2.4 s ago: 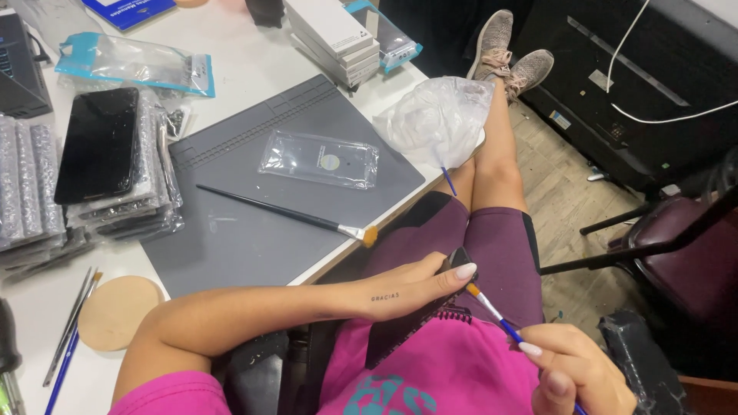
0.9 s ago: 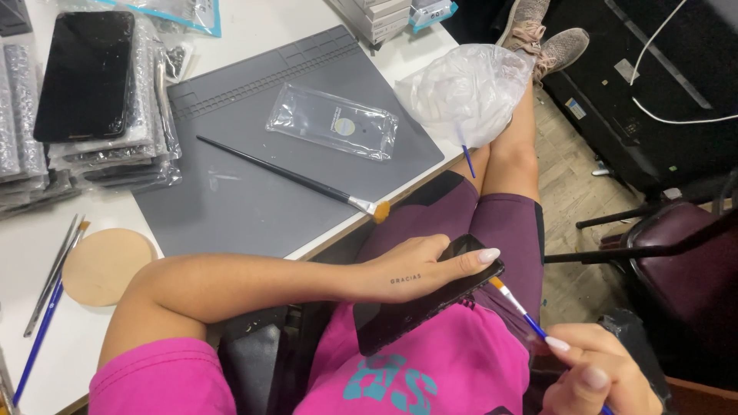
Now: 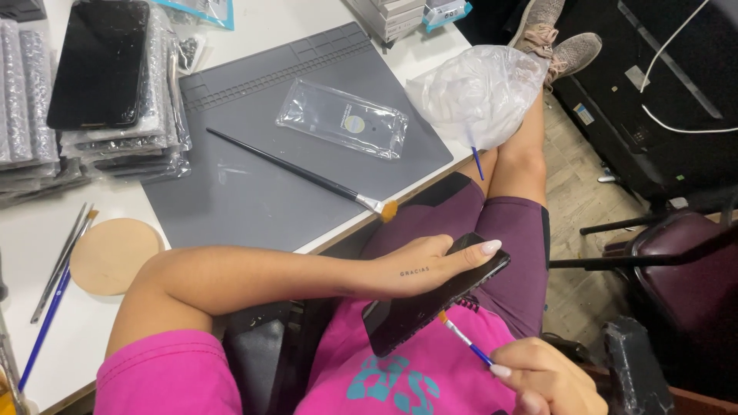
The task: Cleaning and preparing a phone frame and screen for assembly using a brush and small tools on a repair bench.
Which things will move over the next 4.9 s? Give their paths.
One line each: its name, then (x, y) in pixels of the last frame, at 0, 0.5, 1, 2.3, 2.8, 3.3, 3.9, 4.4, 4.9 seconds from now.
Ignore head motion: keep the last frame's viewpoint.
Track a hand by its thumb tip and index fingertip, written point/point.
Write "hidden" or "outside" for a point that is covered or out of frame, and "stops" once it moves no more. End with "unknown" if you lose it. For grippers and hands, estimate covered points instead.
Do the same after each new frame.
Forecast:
black phone screen and frame assembly: (432, 300) (434, 296) (432, 291) (444, 273) (499, 270) (486, 303) (470, 301) stops
small blue-handled brush: (503, 373) (488, 378) (472, 384) (503, 334) (571, 346) (580, 361) (663, 405) (610, 395) (614, 397)
left hand: (499, 243)/(437, 261) (496, 235)/(436, 261) (487, 221)/(438, 261) (471, 200)/(478, 252) (496, 277)/(418, 260) (464, 299)/(523, 278) (455, 316)/(517, 282) (455, 321)/(512, 282) (448, 317)/(507, 279)
right hand: (531, 391)/(500, 375) (501, 372)/(483, 384) (473, 395)/(465, 386) (458, 369)/(472, 340) (516, 317)/(554, 335) (560, 323)/(541, 326) (651, 406)/(636, 380) outside/(604, 382) outside/(618, 387)

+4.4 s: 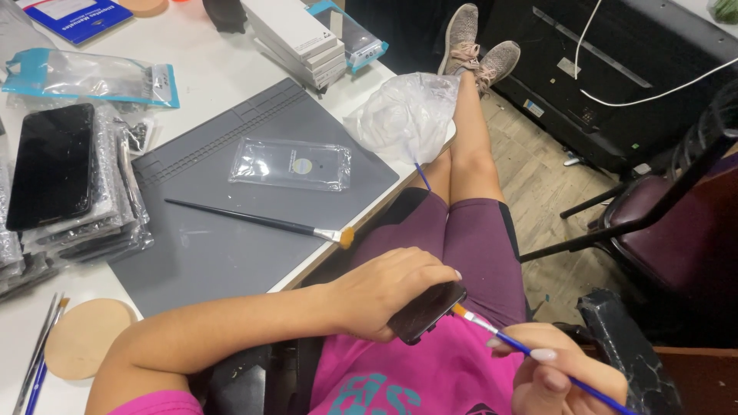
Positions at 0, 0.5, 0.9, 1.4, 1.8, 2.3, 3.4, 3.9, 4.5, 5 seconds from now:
black phone screen and frame assembly: (422, 307) (422, 306) (421, 304) (423, 303) (425, 298) (425, 289) (384, 316) (383, 316) (381, 313) (374, 304)
small blue-handled brush: (542, 361) (544, 361) (544, 354) (521, 367) (503, 374) (497, 359) (507, 331) (474, 341) (442, 365) (438, 348)
left hand: (417, 327)/(453, 278) (411, 325)/(449, 277) (416, 321)/(449, 275) (417, 318)/(447, 274) (424, 315)/(441, 274) (414, 312)/(435, 268) (418, 251)/(400, 297) (417, 253)/(401, 297) (409, 242)/(399, 294) (406, 234)/(371, 279)
right hand: (560, 382)/(539, 351) (555, 374)/(549, 352) (552, 364)/(545, 345) (540, 386)/(519, 368) (504, 368)/(485, 370) (509, 384)/(492, 361) (512, 340)/(508, 320) (477, 351)/(477, 337) (432, 367)/(442, 377) (442, 355)/(434, 341)

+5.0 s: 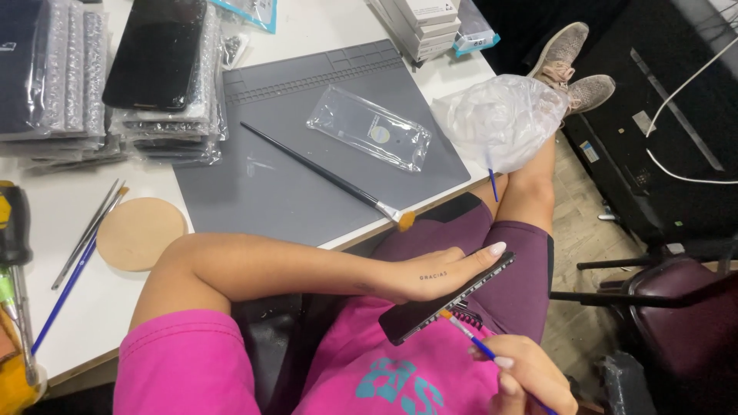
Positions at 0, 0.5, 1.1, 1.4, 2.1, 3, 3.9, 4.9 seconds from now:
black phone screen and frame assembly: (445, 301) (445, 294) (455, 283) (505, 289) (476, 330) (480, 329) (497, 302) (476, 299)
small blue-handled brush: (507, 368) (474, 377) (469, 353) (563, 364) (633, 408) outside (626, 399) (609, 372)
left hand: (505, 244)/(448, 275) (502, 235)/(447, 270) (479, 218)/(473, 262) (504, 266)/(449, 281) (463, 334)/(504, 313) (469, 337)/(505, 312) (467, 328)/(478, 309) (506, 254)/(531, 315)
right hand: (512, 377)/(502, 359) (471, 386)/(465, 377) (411, 360)/(462, 349) (531, 330)/(555, 352) (618, 404)/(602, 366) outside/(541, 410) (632, 380)/(584, 356) (583, 332)/(580, 322)

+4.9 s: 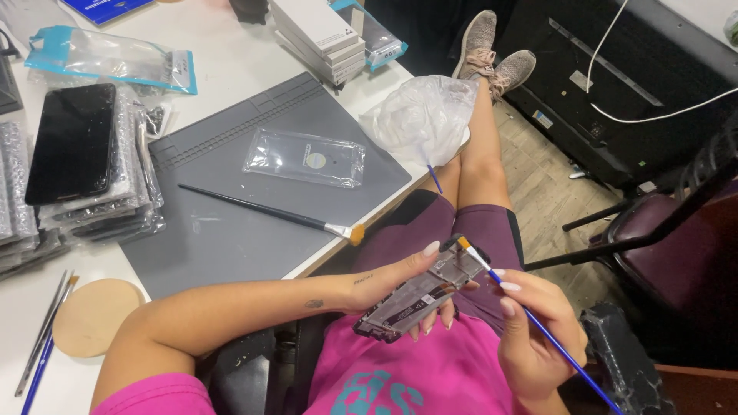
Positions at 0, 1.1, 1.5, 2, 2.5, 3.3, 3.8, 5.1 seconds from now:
small blue-handled brush: (540, 326) (550, 335) (560, 338) (555, 347) (551, 339) (553, 336) (569, 334) (555, 348)
left hand: (432, 242)/(478, 292) (439, 251)/(476, 296) (438, 251)/(474, 293) (439, 251)/(475, 298) (437, 251)/(473, 295) (438, 251)/(475, 298) (442, 265)/(472, 299) (443, 265)/(432, 327)
right hand: (510, 296)/(508, 287) (524, 304)/(520, 307) (531, 305)/(529, 312) (519, 311)/(514, 323) (524, 305)/(521, 313) (520, 298)/(520, 310) (537, 300)/(536, 312) (516, 315)/(509, 323)

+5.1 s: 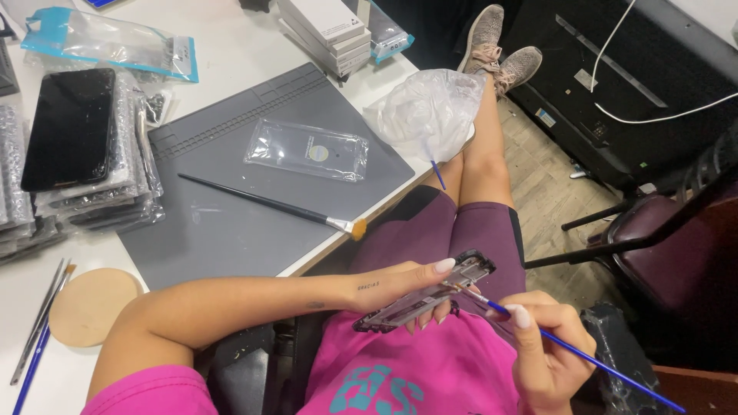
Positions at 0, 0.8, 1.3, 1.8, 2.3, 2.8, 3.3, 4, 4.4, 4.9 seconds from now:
black phone screen and frame assembly: (423, 295) (420, 250) (414, 241) stops
small blue-handled brush: (562, 344) (538, 363) (491, 362) (491, 356) (502, 355) (502, 345) (482, 353) (472, 353) (476, 349) (481, 343)
left hand: (450, 258)/(437, 321) (417, 196)/(476, 244) (396, 193)/(462, 218) (389, 187)/(454, 212) (390, 187)/(453, 212) (390, 189)/(451, 213) (391, 188)/(452, 212) (395, 191)/(453, 214) (399, 193)/(454, 217) (401, 195)/(455, 217)
right hand: (522, 310)/(515, 318) (495, 344)/(482, 347) (441, 346)/(435, 341) (461, 342)/(453, 330) (470, 330)/(456, 329) (468, 325)/(450, 324) (449, 342)/(435, 328) (438, 343)/(428, 328) (441, 342)/(425, 333) (446, 334)/(428, 326)

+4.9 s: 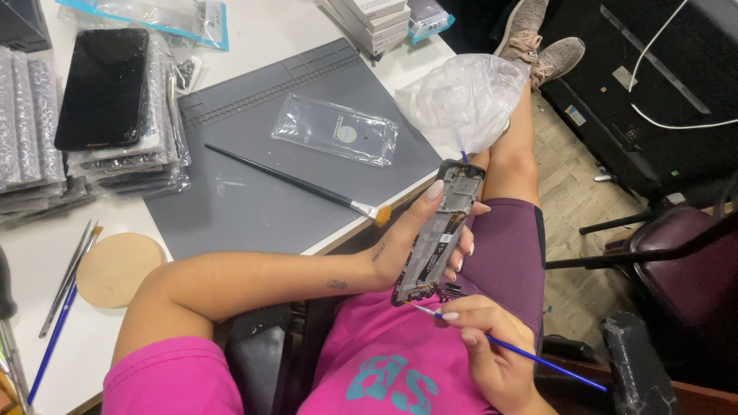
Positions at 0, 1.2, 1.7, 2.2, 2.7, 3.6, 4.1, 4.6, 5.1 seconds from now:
black phone screen and frame assembly: (438, 234) (437, 232) (434, 234) (431, 232) (432, 232) (402, 176) (368, 138) (370, 153) (477, 184)
small blue-handled brush: (505, 345) (510, 338) (509, 341) (522, 337) (517, 338) hidden hidden hidden (352, 169)
left hand: (433, 185)/(486, 213) (429, 179)/(484, 212) (426, 175)/(484, 208) (421, 172)/(482, 207) (424, 173)/(482, 209) (451, 212)/(420, 142) (412, 170)/(387, 100) (402, 195)/(392, 125) (352, 158)/(355, 98)
right hand: (470, 332)/(449, 322) (472, 312)/(457, 321) (478, 321)/(460, 326) (495, 310)/(470, 318) (490, 315)/(467, 316) (437, 222)/(429, 219) (376, 182)/(373, 184) (417, 180)/(407, 160) (513, 208)/(510, 210)

